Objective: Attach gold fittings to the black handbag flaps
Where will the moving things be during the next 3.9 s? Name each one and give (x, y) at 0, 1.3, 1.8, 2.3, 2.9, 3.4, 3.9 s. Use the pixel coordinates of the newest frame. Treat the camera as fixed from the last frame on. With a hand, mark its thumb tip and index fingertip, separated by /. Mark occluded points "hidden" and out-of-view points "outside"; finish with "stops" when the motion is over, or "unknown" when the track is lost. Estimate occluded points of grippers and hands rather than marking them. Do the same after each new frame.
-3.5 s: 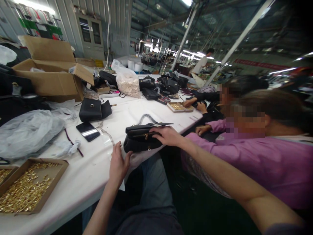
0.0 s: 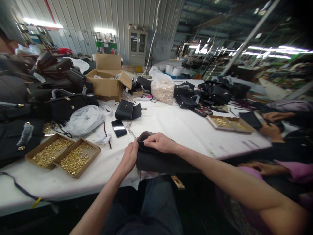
black handbag with gold clasp: (159, 155) hidden hidden (158, 165) (158, 164) (159, 167) (159, 165)

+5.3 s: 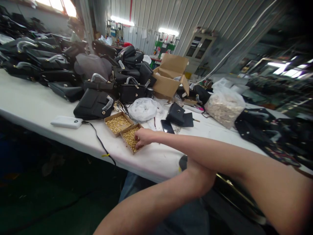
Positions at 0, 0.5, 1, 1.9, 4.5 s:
black handbag with gold clasp: hidden (229, 206) (230, 211) (228, 214) (227, 208)
right hand: (137, 150)/(138, 142) (139, 137)/(138, 139) (144, 129)/(139, 129) (223, 182)/(214, 178) (204, 183)/(207, 178)

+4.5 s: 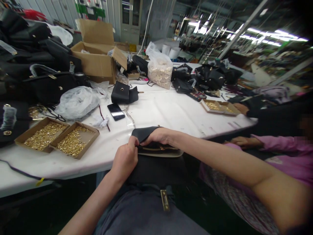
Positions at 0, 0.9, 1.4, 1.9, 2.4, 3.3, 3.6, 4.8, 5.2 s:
black handbag with gold clasp: (156, 157) (155, 156) (154, 160) (158, 181) (161, 182) (162, 176) (162, 176) (161, 176) (160, 177)
left hand: (133, 148)/(137, 144) (133, 149)/(136, 140) (133, 149)/(137, 143) (134, 154)/(138, 148) (140, 158)/(141, 150) (146, 154)/(143, 147) (145, 154)/(143, 148) (147, 154)/(144, 150) (145, 155)/(144, 151)
right hand: (139, 148)/(143, 142) (140, 145)/(138, 140) (141, 148)/(139, 149) (144, 159)/(143, 157) (152, 160)/(150, 160) (150, 154)/(149, 153) stops

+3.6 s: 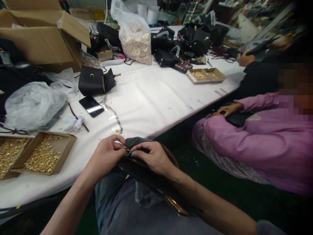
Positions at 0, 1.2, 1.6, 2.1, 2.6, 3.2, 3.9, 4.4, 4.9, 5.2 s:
black handbag with gold clasp: (149, 171) (147, 173) (146, 175) (145, 174) (147, 175) (145, 166) (139, 148) (148, 153) (157, 159) (150, 163)
left hand: (127, 152)/(125, 145) (128, 152)/(126, 147) (127, 154)/(126, 149) (124, 157)/(126, 152) (124, 156)/(125, 153) (126, 151)/(128, 147) (125, 144)/(130, 141) (172, 98)/(162, 75) unknown
right hand: (132, 154)/(131, 153) (131, 153)/(132, 151) (131, 153)/(130, 150) (130, 154)/(129, 148) (129, 153)/(129, 147) (130, 147)/(129, 140) (127, 145)/(125, 138) (220, 135)/(208, 123) (129, 144)/(129, 137) (134, 144)/(132, 136)

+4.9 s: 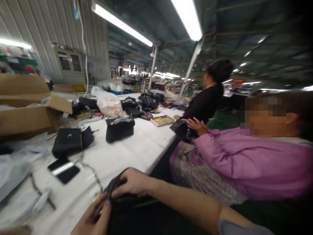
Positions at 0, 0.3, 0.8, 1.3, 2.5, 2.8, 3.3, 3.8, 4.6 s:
black handbag with gold clasp: (142, 210) (136, 219) (140, 221) (137, 220) (133, 212) (136, 209) (136, 193) (134, 183) (133, 185)
right hand: (112, 202)/(112, 195) (117, 200)/(114, 192) (124, 201)/(118, 196) (124, 198)/(121, 193) (122, 194)/(117, 194) (118, 196)/(111, 197) (117, 185)/(110, 178) (116, 176)/(110, 172) (114, 178)/(108, 173)

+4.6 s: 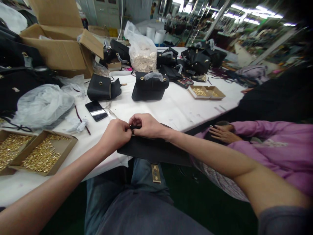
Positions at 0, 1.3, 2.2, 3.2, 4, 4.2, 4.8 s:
black handbag with gold clasp: (153, 145) (150, 143) (147, 146) (150, 148) (151, 149) (151, 149) (147, 151)
right hand: (135, 132)/(130, 126) (133, 125)/(134, 127) (129, 132)/(130, 131) (132, 133)/(128, 132) stops

